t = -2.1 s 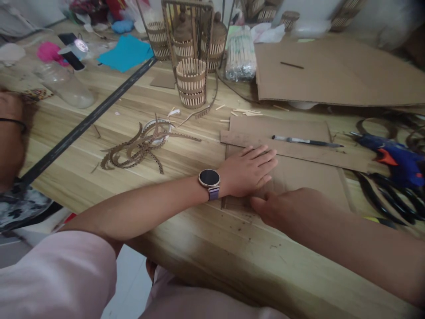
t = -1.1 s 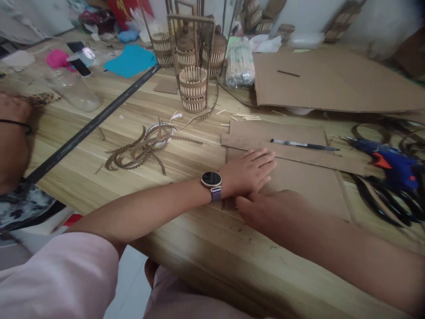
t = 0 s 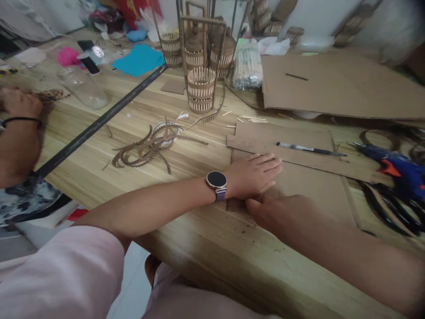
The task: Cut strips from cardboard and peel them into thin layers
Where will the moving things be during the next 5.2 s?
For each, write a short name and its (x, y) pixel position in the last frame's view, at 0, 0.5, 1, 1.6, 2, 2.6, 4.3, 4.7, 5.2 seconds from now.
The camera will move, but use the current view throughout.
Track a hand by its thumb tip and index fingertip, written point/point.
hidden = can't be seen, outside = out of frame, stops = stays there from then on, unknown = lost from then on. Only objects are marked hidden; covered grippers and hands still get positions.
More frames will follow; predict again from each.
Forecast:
yellow and black utility knife: (367, 233) hidden hidden hidden hidden (342, 221) (388, 210) stops
rectangular cardboard sheet: (294, 177) (295, 178) (294, 176) (293, 176) (293, 174) (291, 174) (306, 189) stops
left hand: (273, 181)/(280, 168) (271, 176)/(278, 168) (271, 177)/(279, 169) (271, 177)/(279, 169) (271, 178)/(279, 169) (271, 179)/(279, 170) outside/(320, 312) (247, 217)/(235, 189) (243, 213)/(243, 195)
right hand: (278, 208)/(265, 215) (257, 206)/(253, 211) (260, 203)/(252, 209) (262, 205)/(252, 211) (262, 205)/(251, 211) (273, 207)/(255, 213) (380, 238)/(364, 230) (383, 246)/(365, 230) (385, 265)/(359, 235)

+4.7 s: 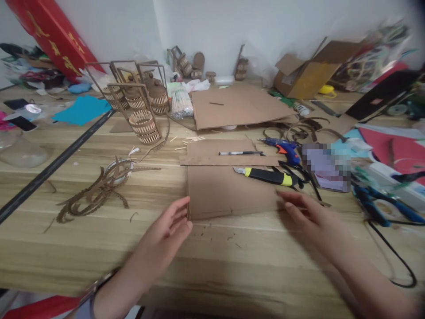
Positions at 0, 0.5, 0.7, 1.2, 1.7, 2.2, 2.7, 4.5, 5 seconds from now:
yellow and black utility knife: (266, 175) (266, 175) (266, 175) (266, 175) (266, 175) (259, 190) (273, 194) (214, 207) (206, 203)
rectangular cardboard sheet: (230, 182) (229, 183) (227, 184) (230, 179) (226, 185) (222, 188) stops
left hand: (193, 219)/(189, 200) (193, 217)/(196, 203) (196, 216)/(198, 201) (192, 208)/(189, 188) (181, 214)/(192, 203) (181, 224)/(196, 218) (181, 225)/(196, 218) (226, 224)/(243, 212) (236, 232)/(243, 217)
right hand: (283, 202)/(278, 196) (282, 214)/(273, 201) (275, 213)/(267, 201) (272, 209)/(271, 186) (273, 214)/(266, 195) (273, 210)/(268, 194) (281, 196)/(266, 201) (238, 225)/(214, 213) unknown

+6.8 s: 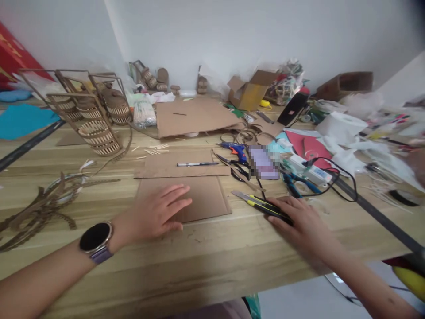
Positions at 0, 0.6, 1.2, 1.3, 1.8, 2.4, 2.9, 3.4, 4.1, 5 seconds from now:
yellow and black utility knife: (263, 206) (255, 209) (253, 213) (253, 216) (251, 206) (247, 213) (245, 211) (237, 213) (218, 223) (210, 228)
rectangular cardboard sheet: (183, 186) (185, 180) stops
left hand: (184, 225)/(191, 201) (193, 216)/(206, 203) (195, 211)/(207, 206) (195, 212)/(207, 206) (201, 203)/(211, 197) (201, 202)/(211, 196) (191, 196)/(201, 189) (184, 196)/(195, 188) (184, 195)/(195, 188) (189, 193)/(198, 186)
right hand: (271, 214)/(265, 201) (262, 214)/(254, 202) (254, 221)/(247, 205) (254, 224)/(248, 208) (250, 212)/(245, 197) (247, 219)/(243, 203) (243, 215)/(241, 200) (236, 219)/(234, 203) (217, 229)/(214, 212) (210, 234)/(208, 215)

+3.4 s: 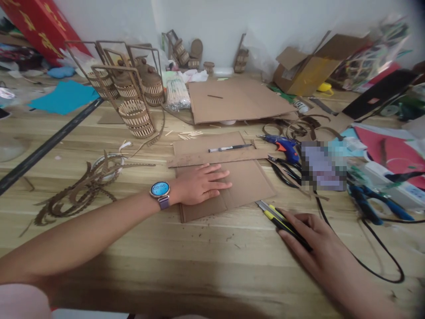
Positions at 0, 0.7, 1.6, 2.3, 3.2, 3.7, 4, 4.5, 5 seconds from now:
yellow and black utility knife: (283, 224) (258, 232) (249, 235) (233, 234) (223, 236) (222, 252) (235, 255) stops
rectangular cardboard sheet: (220, 173) (221, 174) (222, 174) (224, 172) (224, 173) (223, 174) (221, 167) (223, 166) (217, 164)
thin cardboard strip: hidden hidden hidden hidden hidden (226, 215) (225, 206) (236, 182) (221, 165)
left hand: (220, 193)/(230, 186) (220, 193)/(230, 185) (225, 191)/(233, 183) (225, 190)/(234, 183) (224, 192)/(234, 184) (225, 213)/(234, 184) (218, 195)/(224, 190) (199, 187)/(205, 184) (238, 204)/(229, 209)
right hand: (284, 233)/(278, 212) (260, 240)/(254, 218) (253, 244)/(247, 220) (241, 246)/(230, 223) (233, 243)/(221, 226) (231, 262)/(220, 233) (254, 214)/(243, 205) (260, 201)/(257, 199) (229, 179)/(227, 176)

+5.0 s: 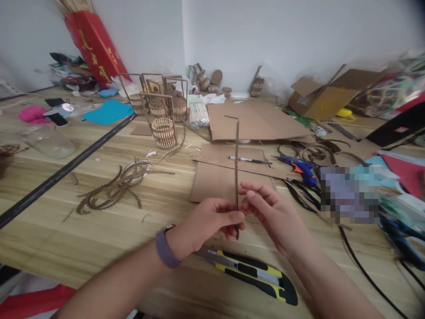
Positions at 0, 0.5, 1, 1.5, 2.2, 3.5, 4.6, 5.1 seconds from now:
thin cardboard strip: (236, 179) (218, 180) (218, 184) (225, 189) (234, 192) (223, 190) (219, 177) (242, 176)
left hand: (254, 215)/(244, 221) (237, 196)/(235, 201) (237, 198)/(234, 203) (239, 200)/(241, 213) (236, 225)/(239, 233) (242, 223)/(240, 227) (231, 228)/(236, 229) (233, 215)/(231, 228)
right hand: (245, 192)/(242, 190) (237, 221)/(229, 218) (238, 223)/(230, 222) (242, 222)/(238, 228) (246, 223)/(240, 226) (245, 224)/(241, 228) (237, 223)/(234, 229) (241, 219)/(236, 220)

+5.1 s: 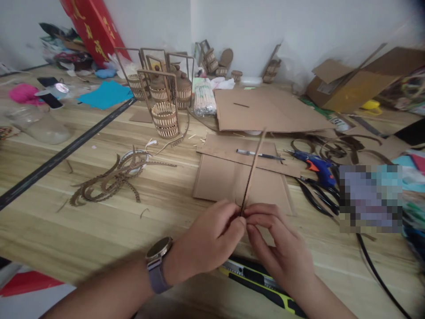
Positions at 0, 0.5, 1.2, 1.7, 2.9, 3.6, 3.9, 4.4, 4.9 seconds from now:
thin cardboard strip: (252, 173) (254, 175) (246, 174) (243, 182) (248, 186) (243, 183) (247, 181) (244, 181) (243, 181)
left hand: (241, 218)/(238, 232) (237, 220)/(239, 232) (238, 219)/(245, 224) (237, 224)/(254, 219) (244, 222)/(258, 218) (242, 218)/(255, 219) (242, 220)/(256, 221) (248, 216)/(257, 217) (241, 219)/(255, 222)

